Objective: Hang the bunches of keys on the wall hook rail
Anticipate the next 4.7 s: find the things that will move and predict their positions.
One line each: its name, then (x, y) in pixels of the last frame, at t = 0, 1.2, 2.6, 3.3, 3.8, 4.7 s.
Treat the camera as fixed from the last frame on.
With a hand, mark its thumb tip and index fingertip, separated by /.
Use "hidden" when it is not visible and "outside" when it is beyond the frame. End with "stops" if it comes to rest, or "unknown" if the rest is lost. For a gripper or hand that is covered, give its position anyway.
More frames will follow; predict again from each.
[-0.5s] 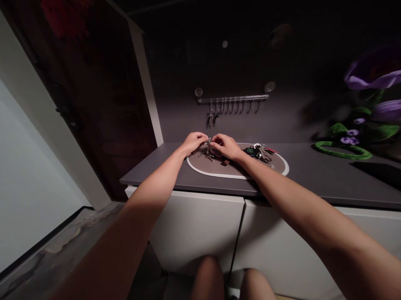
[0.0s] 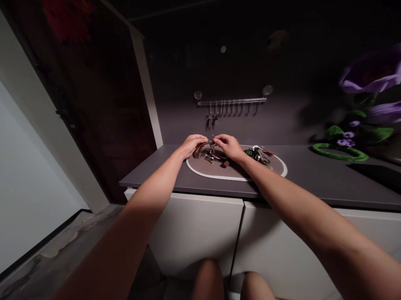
key bunch with tan patterned strap: (204, 148) (216, 139) (218, 125) stops
left hand: (207, 141)/(207, 140) (209, 139)/(211, 141) (206, 138)/(208, 142) (206, 139)/(208, 142) (206, 141)/(209, 142) (206, 150)/(206, 151)
right hand: (214, 140)/(213, 141) (226, 125)/(224, 128) (225, 112)/(222, 114) (225, 120)/(224, 117) (222, 128)/(220, 126) (214, 150)/(212, 151)

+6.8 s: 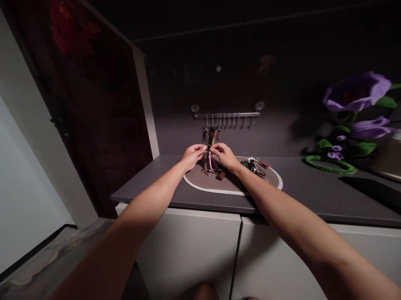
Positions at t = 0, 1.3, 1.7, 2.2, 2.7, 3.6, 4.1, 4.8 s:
key bunch with pink loop: (210, 159) (221, 133) (221, 133) (221, 136) stops
left hand: (207, 147)/(206, 147) (209, 155)/(210, 158) (208, 155)/(210, 158) (208, 155)/(209, 157) (208, 154)/(209, 157) (210, 161)/(209, 163) (210, 165)/(208, 165) (208, 164)/(208, 165)
right hand: (211, 149)/(211, 150) (226, 123)/(225, 124) (225, 123)/(224, 124) (225, 127)/(224, 129) (226, 131)/(225, 130) (216, 160)/(215, 161) (214, 163)/(213, 164) (215, 164)/(213, 165)

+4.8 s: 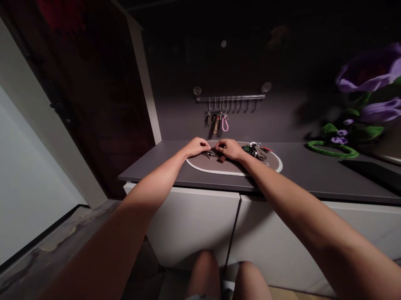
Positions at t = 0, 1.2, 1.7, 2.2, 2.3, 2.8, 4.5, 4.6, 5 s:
small bunch of silver and dark keys: (209, 153) (209, 145) (207, 141) (210, 139) (211, 140) (213, 144) (230, 116) (230, 116) (229, 120)
left hand: (210, 148)/(210, 150) (208, 136)/(206, 138) (202, 130)/(201, 133) (206, 130)/(205, 133) (208, 131)/(206, 134) (211, 134)/(209, 136) (216, 136)/(218, 138) stops
right hand: (218, 149)/(216, 149) (220, 146)/(218, 145) (219, 144)/(217, 142) (216, 137)/(215, 136) (215, 137)/(214, 136) (214, 139)/(215, 139) (231, 105)/(229, 107) (232, 106)/(229, 108) (232, 111)/(230, 112)

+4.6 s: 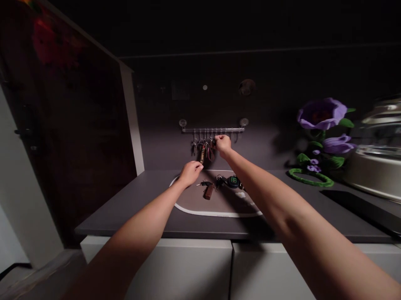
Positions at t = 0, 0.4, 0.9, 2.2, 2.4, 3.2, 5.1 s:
black-headed keys on ring: (204, 183) (204, 183) (204, 183) (204, 182) (205, 182) (205, 172) hidden
left hand: (202, 166)/(203, 168) (202, 167)/(204, 169) (202, 167)/(204, 169) (204, 179)/(205, 181) (203, 177)/(204, 179) (205, 166)/(203, 167) (208, 173)/(209, 178)

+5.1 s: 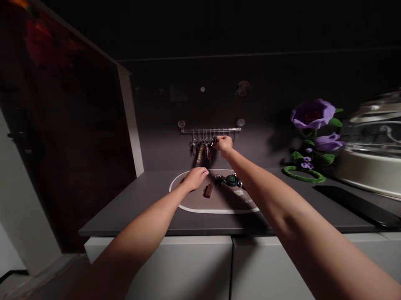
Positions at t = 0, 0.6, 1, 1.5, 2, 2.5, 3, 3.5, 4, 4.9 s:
key bunch with brown leather tag: (210, 189) (210, 189) (210, 189) (210, 189) (210, 189) (210, 187) (210, 187) (214, 185) (214, 182) (217, 179)
left hand: (207, 172)/(208, 177) (207, 172)/(208, 177) (208, 173)/(209, 177) (211, 176)/(212, 177) (213, 178)/(212, 180) (219, 178)/(212, 181) (215, 176)/(214, 178) (219, 170)/(216, 171) (217, 164)/(214, 164) (219, 163)/(216, 163)

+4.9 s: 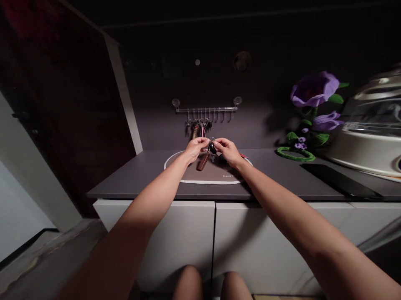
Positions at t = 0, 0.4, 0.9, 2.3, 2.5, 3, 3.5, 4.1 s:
key bunch with brown leather tag: (207, 155) (209, 154) (217, 145) (215, 129) stops
left hand: (211, 140)/(209, 142) (212, 140)/(211, 141) (212, 141)/(210, 144) (209, 149)/(211, 151) (209, 149)/(210, 151) (209, 149)/(210, 152) (211, 153)/(213, 154) (211, 157)/(214, 156)
right hand: (214, 142)/(213, 143) (215, 141)/(215, 143) (221, 133)/(221, 136) (217, 118)/(215, 121) (217, 120)/(216, 123) (218, 122)/(217, 125) (219, 130)/(218, 131) (219, 152)/(216, 152)

